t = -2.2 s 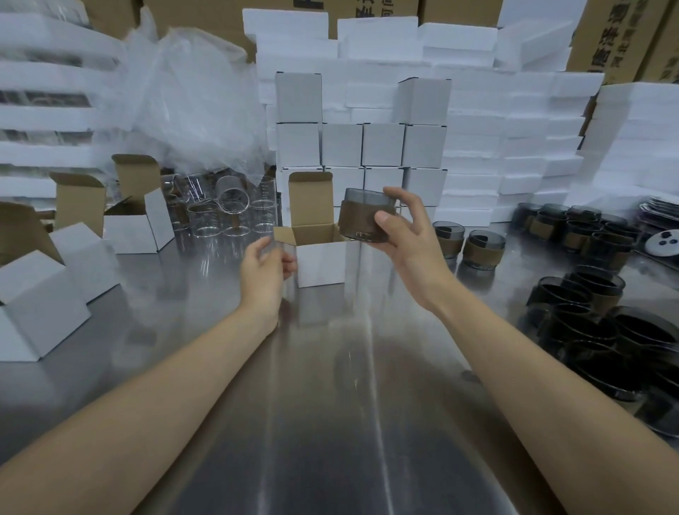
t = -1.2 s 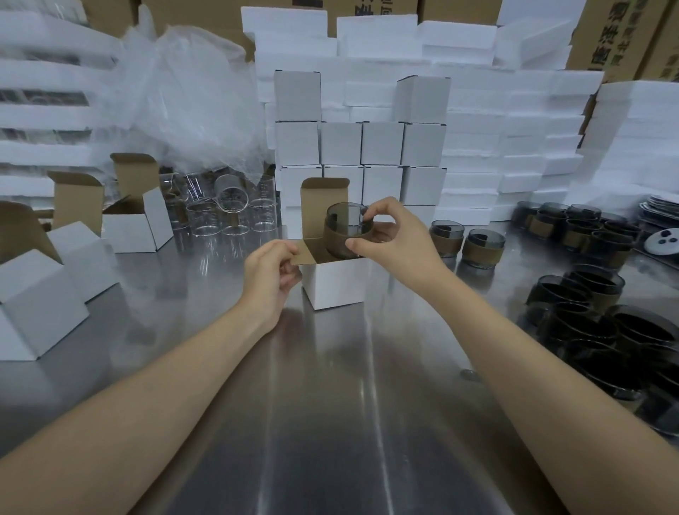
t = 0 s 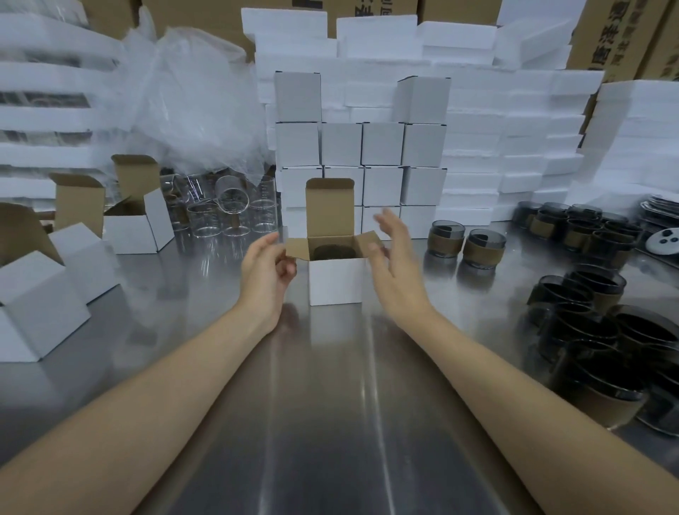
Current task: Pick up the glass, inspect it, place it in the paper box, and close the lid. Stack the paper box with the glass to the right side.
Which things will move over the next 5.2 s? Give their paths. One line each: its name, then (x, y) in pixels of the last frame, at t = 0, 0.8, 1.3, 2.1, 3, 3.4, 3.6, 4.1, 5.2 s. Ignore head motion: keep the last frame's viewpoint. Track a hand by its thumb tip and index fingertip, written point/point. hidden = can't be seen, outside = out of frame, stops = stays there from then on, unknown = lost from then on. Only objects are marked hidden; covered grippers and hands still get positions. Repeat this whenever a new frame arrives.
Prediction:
small white paper box: (334, 271) (335, 278) (348, 281) (338, 282) (331, 263) (366, 200) (393, 131) (340, 92) (342, 97)
left hand: (281, 250)/(281, 235) (309, 250)/(314, 225) (326, 248)/(338, 236) (327, 256)/(343, 246) (329, 247)/(307, 227) (298, 237)/(309, 242) (304, 248)/(318, 258) (305, 250)/(324, 257) (309, 265)/(326, 266)
right hand: (373, 242)/(375, 214) (356, 252)/(345, 242) (376, 238)/(352, 235) (353, 259)/(340, 257) (325, 294)/(336, 230) (369, 235)/(379, 183) (396, 164)/(410, 110) (360, 120)/(357, 73) (328, 304)/(327, 297)

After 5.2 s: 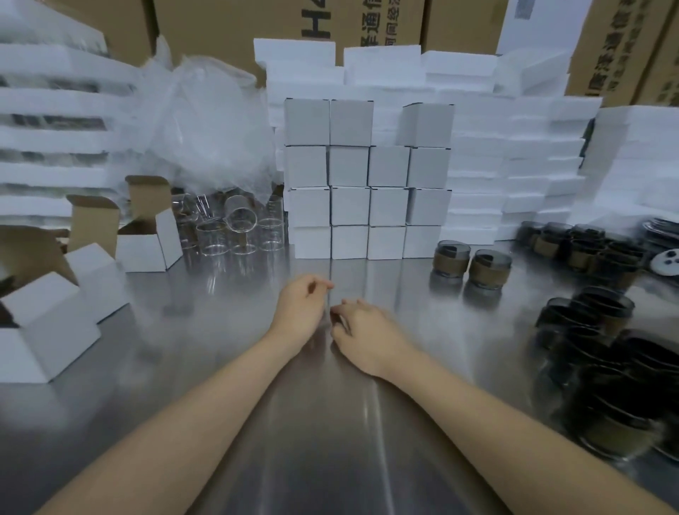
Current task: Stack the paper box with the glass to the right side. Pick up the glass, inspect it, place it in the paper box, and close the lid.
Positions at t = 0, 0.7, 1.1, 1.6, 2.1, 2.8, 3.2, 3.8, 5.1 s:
small white paper box: (95, 274) (89, 251) (220, 278) (346, 257) (350, 269) (339, 294) (347, 282) (344, 253) (344, 253)
smoky glass cup with brown sleeve: (489, 270) (489, 270) (489, 270) (489, 270) (489, 270) (489, 270) (489, 270) (429, 279) (348, 290)
left hand: (317, 285)/(334, 286) (122, 251)/(81, 234) (228, 262)/(232, 241) (354, 283)/(364, 263) (308, 269)/(318, 246) (349, 284)/(322, 270) (327, 282)/(297, 264) (324, 277)/(304, 261) (358, 314)/(335, 250)
right hand: (337, 325)/(334, 317) (335, 319)/(332, 315) (333, 320)/(332, 294) (336, 298)/(358, 251) (356, 266)/(369, 244) (372, 271)/(364, 252) (442, 286)/(465, 255) (451, 261)/(446, 275) (343, 294)/(351, 267)

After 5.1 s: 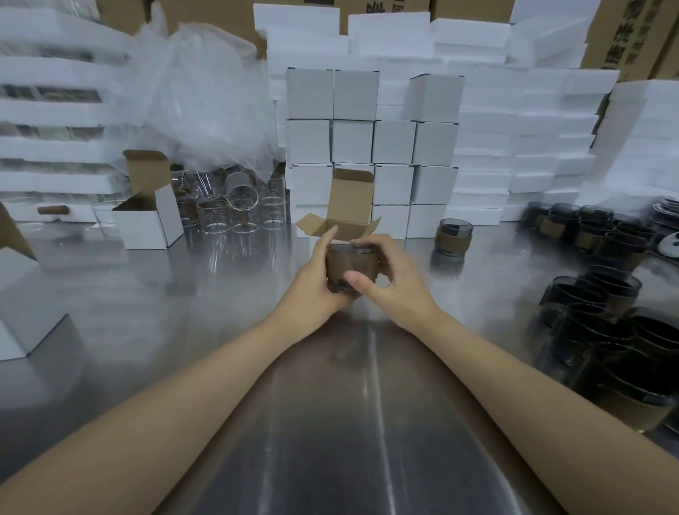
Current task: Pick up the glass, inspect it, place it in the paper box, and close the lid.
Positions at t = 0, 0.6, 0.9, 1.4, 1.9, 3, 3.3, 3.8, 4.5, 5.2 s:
smoky glass cup with brown sleeve: (351, 267) (350, 266) (349, 265) (346, 246) (347, 248) (354, 255) (358, 254) (363, 257) (356, 254) (361, 259)
left hand: (361, 291)/(338, 227) (358, 302)/(348, 247) (354, 299)/(346, 244) (351, 274)/(332, 221) (340, 276)/(337, 220) (353, 279)/(344, 233) (355, 278)/(347, 228) (358, 280)/(347, 229) (358, 278)/(344, 228) (374, 287)/(359, 241)
right hand: (346, 270)/(354, 244) (332, 293)/(349, 242) (332, 291)/(349, 239) (347, 271)/(360, 226) (350, 270)/(356, 228) (354, 280)/(363, 228) (352, 279)/(366, 221) (351, 282)/(366, 236) (350, 277)/(361, 222) (353, 277)/(367, 228)

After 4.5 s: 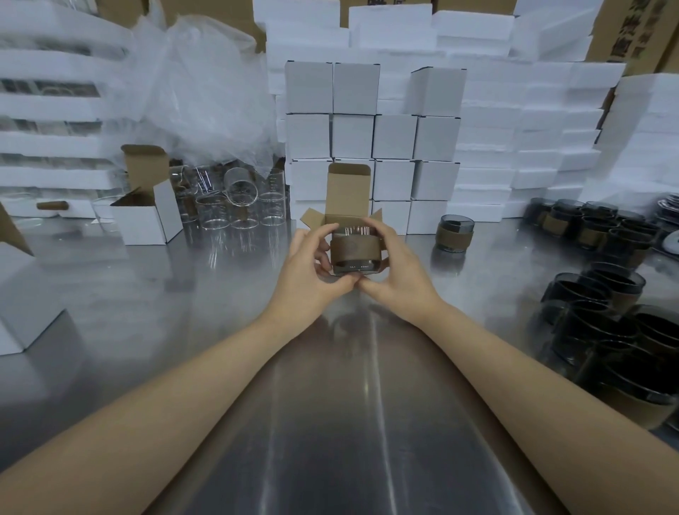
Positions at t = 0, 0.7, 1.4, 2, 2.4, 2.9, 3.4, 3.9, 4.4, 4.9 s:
small white paper box: (346, 217) (346, 217) (346, 217) (346, 217) (346, 217) (346, 217) (351, 246) (360, 266) stops
smoky glass cup with brown sleeve: (355, 251) (360, 255) (354, 258) (365, 245) (361, 252) (353, 254) (368, 207) (359, 231) (356, 247) hidden
left hand: (357, 274)/(343, 224) (373, 283)/(358, 237) (359, 290)/(348, 234) (366, 268)/(351, 223) (366, 270)/(360, 247) (351, 285)/(342, 225) (339, 277)/(350, 236) (345, 264)/(355, 252) (324, 243)/(314, 213) (327, 239)/(350, 234)
right hand: (349, 274)/(361, 218) (353, 273)/(366, 224) (353, 283)/(353, 233) (382, 235)/(370, 243) (380, 227)/(369, 283) (369, 244)/(361, 250) (383, 210)/(390, 210) (365, 235)/(372, 225) (414, 225)/(405, 214) (372, 233)/(368, 227)

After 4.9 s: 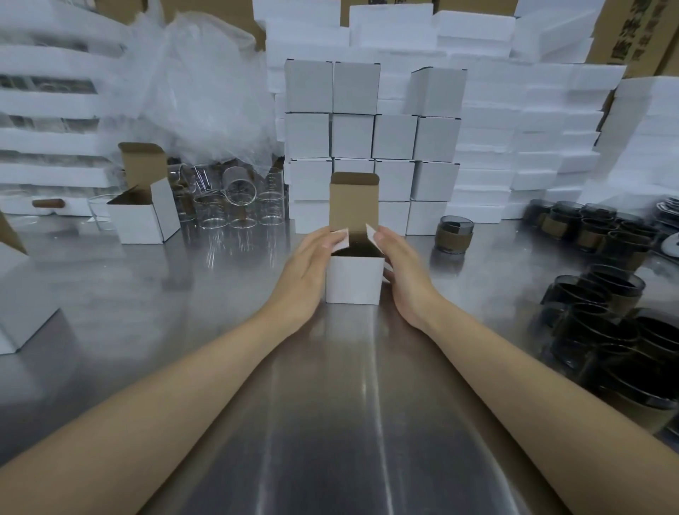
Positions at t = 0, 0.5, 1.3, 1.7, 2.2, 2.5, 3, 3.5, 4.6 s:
small white paper box: (354, 270) (353, 274) (350, 275) (347, 276) (347, 276) (345, 276) (341, 275) (340, 262) (307, 223)
left hand: (325, 239)/(350, 234) (336, 251)/(350, 257) (330, 238)/(341, 234) (328, 240)/(340, 238) (340, 247)/(341, 234) (333, 240)/(344, 240) (324, 248)/(335, 225) (345, 277)/(313, 227) (312, 267)/(300, 233)
right hand: (372, 234)/(367, 227) (369, 246)/(370, 216) (358, 237)/(362, 239) (352, 239)/(352, 240) (350, 243)/(350, 242) (350, 245)/(341, 245) (353, 255)/(341, 246) (350, 279)/(343, 241) (322, 266)/(321, 242)

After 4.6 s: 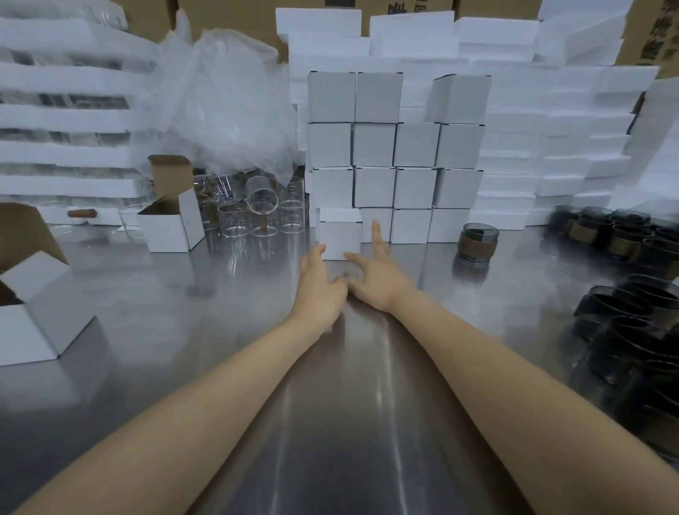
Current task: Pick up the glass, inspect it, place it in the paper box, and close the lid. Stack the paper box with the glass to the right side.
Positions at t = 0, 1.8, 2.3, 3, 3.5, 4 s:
small white paper box: (37, 303) (193, 283) (381, 258) (370, 289) (381, 283) (385, 259)
left hand: (336, 276)/(323, 242) (238, 239)/(265, 229) (379, 270)/(389, 242) (318, 256)/(335, 239) (377, 264)/(348, 249) (377, 287)/(350, 232)
right hand: (344, 274)/(343, 251) (352, 324)/(349, 289) (369, 293)/(397, 236) (364, 303)/(404, 253) (365, 294)/(381, 259) (388, 283)/(410, 220)

